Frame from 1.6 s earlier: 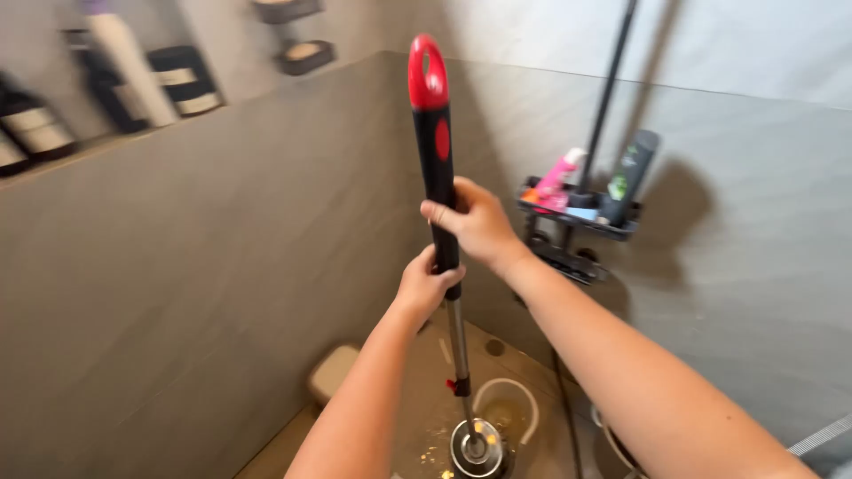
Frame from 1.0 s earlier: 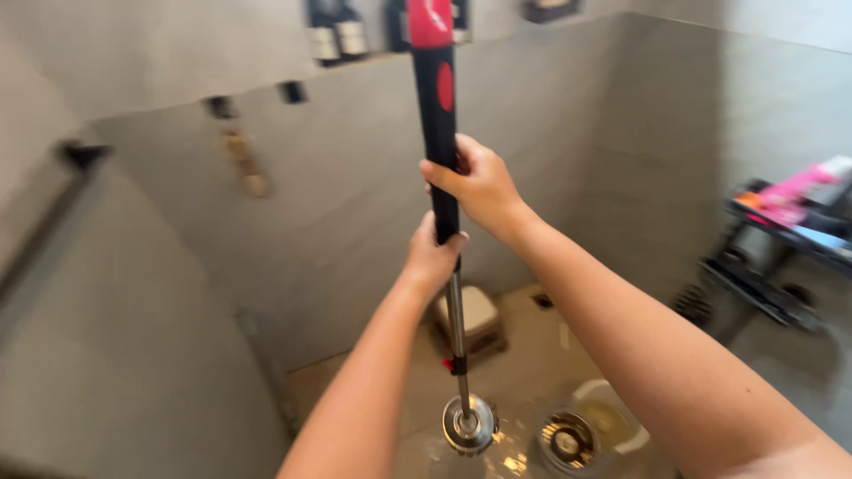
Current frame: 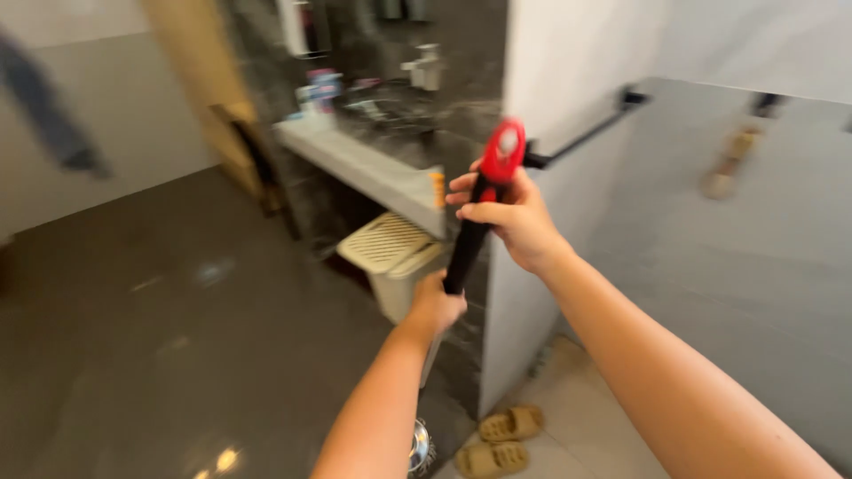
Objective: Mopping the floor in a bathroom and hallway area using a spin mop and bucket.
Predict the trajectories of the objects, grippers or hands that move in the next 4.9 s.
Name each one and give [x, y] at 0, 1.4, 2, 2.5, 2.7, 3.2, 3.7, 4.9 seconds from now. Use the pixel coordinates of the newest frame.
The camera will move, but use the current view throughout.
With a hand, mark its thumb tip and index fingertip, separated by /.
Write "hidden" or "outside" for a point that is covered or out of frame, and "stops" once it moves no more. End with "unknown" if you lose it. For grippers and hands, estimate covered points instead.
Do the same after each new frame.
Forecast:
spin mop with black and red handle: [450, 295] outside outside outside outside outside outside outside
left hand: [463, 296]/[462, 282] outside/[83, 477] outside outside outside outside outside outside/[1, 287]
right hand: [471, 208]/[475, 168] outside [60, 442]/[44, 462] outside outside outside outside outside

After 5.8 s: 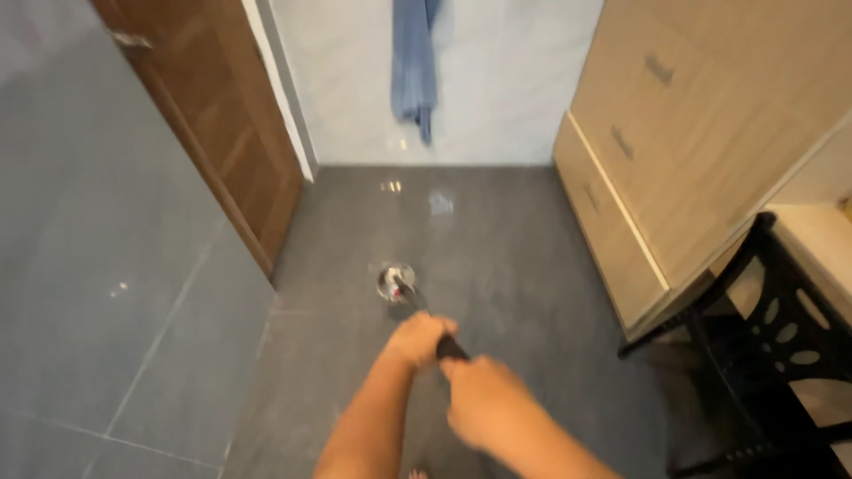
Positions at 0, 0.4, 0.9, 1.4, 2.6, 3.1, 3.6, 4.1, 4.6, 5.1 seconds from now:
spin mop with black and red handle: [429, 327] [402, 264] [380, 184] [369, 187] [394, 176] [428, 178] [405, 172] [397, 176] [441, 176] [478, 160]
left hand: [446, 360]/[449, 349] [420, 290]/[421, 283] [392, 211]/[398, 203] [389, 218]/[387, 199] [424, 200]/[418, 180] [472, 193]/[468, 177] [434, 192]/[435, 184] [414, 205]/[416, 195] [467, 209]/[466, 196] [502, 186]/[499, 176]
right hand: [465, 404]/[450, 376] [438, 289]/[421, 275] [402, 190]/[392, 184] [378, 195]/[383, 191] [428, 198]/[428, 196] [472, 177]/[468, 175] [430, 169]/[426, 169] [417, 187]/[412, 179] [474, 186]/[464, 179] [508, 153]/[503, 149]

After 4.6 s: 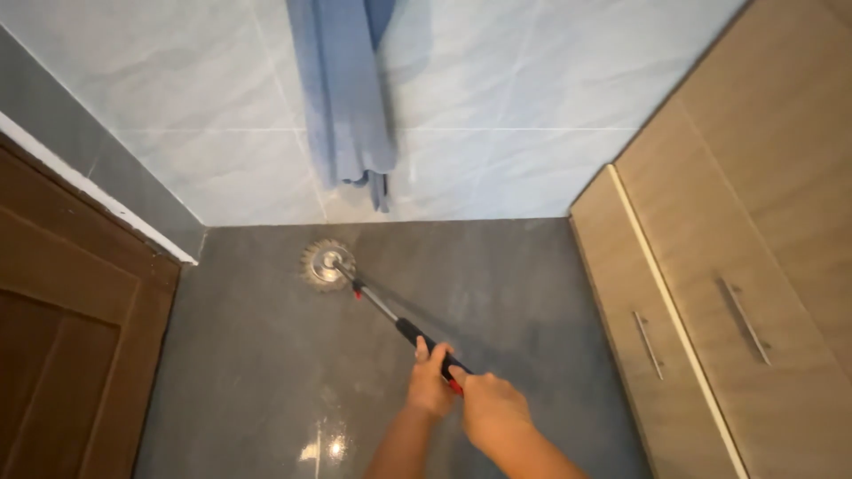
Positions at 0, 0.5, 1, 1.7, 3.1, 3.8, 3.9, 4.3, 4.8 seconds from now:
spin mop with black and red handle: [402, 326] [485, 332] [497, 346] [370, 256] [667, 374] [525, 252] [510, 242] [488, 236] [600, 338]
left hand: [454, 373]/[451, 347] [527, 357]/[519, 330] [534, 374]/[525, 341] [400, 298]/[395, 272] [761, 442]/[719, 397] [540, 302]/[538, 281] [515, 287]/[518, 270] [484, 288]/[491, 263] [629, 410]/[625, 375]
right hand: [479, 409]/[452, 367] [569, 373]/[551, 347] [557, 379]/[553, 373] [408, 300]/[407, 292] [811, 422]/[810, 417] [572, 292]/[577, 281] [547, 275]/[550, 265] [525, 271]/[513, 255] [687, 410]/[666, 386]

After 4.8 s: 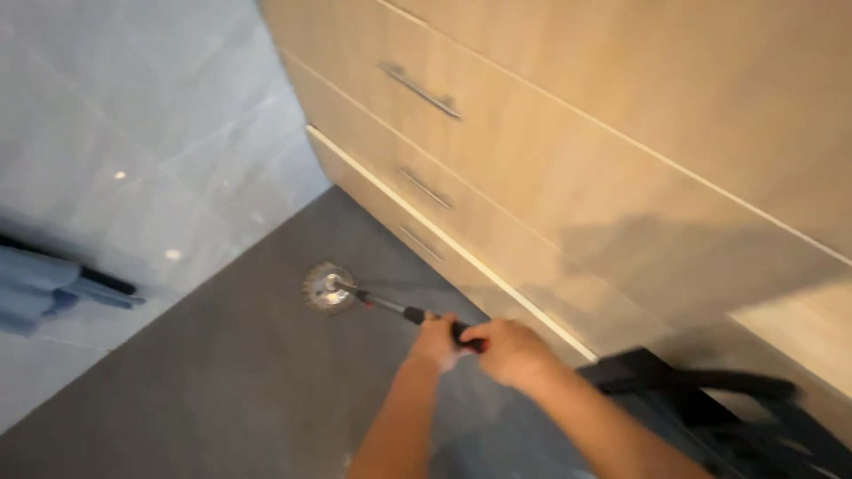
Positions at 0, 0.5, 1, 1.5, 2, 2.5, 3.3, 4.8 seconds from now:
spin mop with black and red handle: [409, 314] [497, 346] [403, 319] [348, 266] [402, 304] [503, 331] [406, 307] outside
left hand: [470, 352]/[457, 322] [569, 392]/[539, 350] [450, 364]/[447, 340] [392, 309]/[383, 279] [463, 352]/[451, 320] [585, 382]/[562, 349] [456, 366]/[443, 322] outside
right hand: [484, 353]/[466, 337] [575, 401]/[557, 361] [480, 379]/[456, 345] [401, 315]/[387, 291] [481, 351]/[460, 322] [607, 382]/[579, 346] [458, 364]/[448, 331] outside

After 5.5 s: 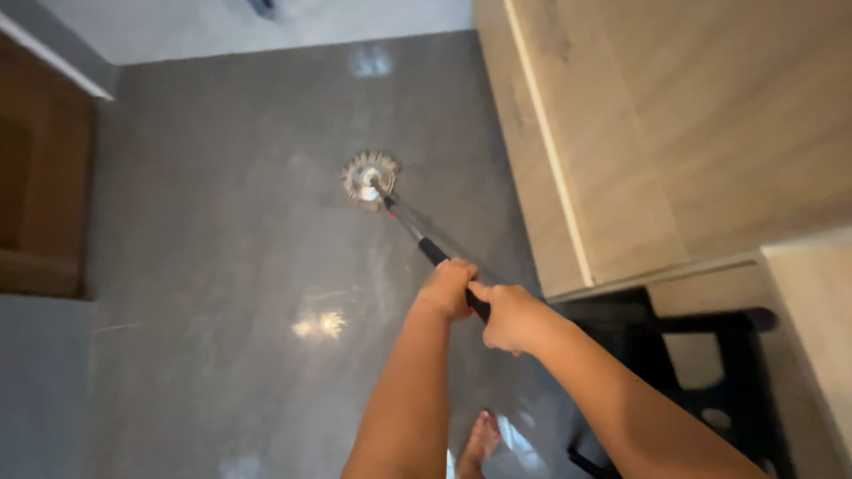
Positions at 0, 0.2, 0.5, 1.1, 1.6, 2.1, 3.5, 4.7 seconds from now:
spin mop with black and red handle: [426, 246] [376, 268] [328, 304] [328, 266] [446, 264] [546, 265] [227, 389] [504, 320]
left hand: [471, 301]/[474, 282] [429, 318]/[429, 296] [389, 341]/[382, 323] [387, 276]/[375, 256] [505, 293]/[493, 273] [565, 307]/[570, 284] [298, 365]/[287, 349] [553, 337]/[538, 309]
right hand: [496, 337]/[472, 283] [454, 340]/[420, 296] [411, 364]/[373, 326] [375, 297]/[386, 286] [525, 317]/[539, 307] [611, 352]/[631, 345] [305, 417]/[302, 411] [651, 400]/[667, 391]

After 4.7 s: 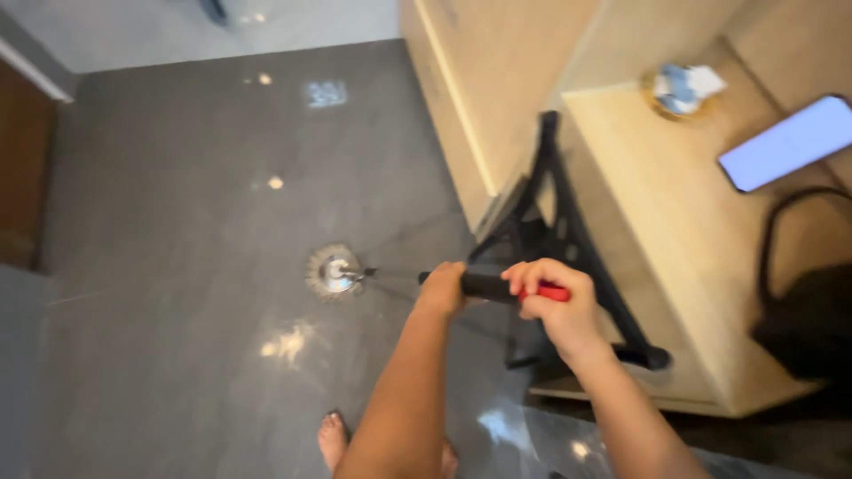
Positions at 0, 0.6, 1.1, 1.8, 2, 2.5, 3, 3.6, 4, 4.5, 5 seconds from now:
spin mop with black and red handle: [423, 278] [472, 266] [295, 361] outside outside [503, 380] [476, 382] outside outside [495, 475] [639, 466]
left hand: [479, 302]/[465, 278] [527, 276]/[519, 264] [361, 343]/[348, 337] outside/[238, 463] [314, 469]/[307, 450] [537, 388]/[538, 378] [515, 382]/[515, 369] outside outside [514, 459]/[518, 453] [664, 474]/[670, 455]
right hand: [526, 311]/[533, 298] [620, 255]/[630, 263] [397, 329]/[404, 334] outside outside outside [683, 426]/[696, 454] outside outside outside outside

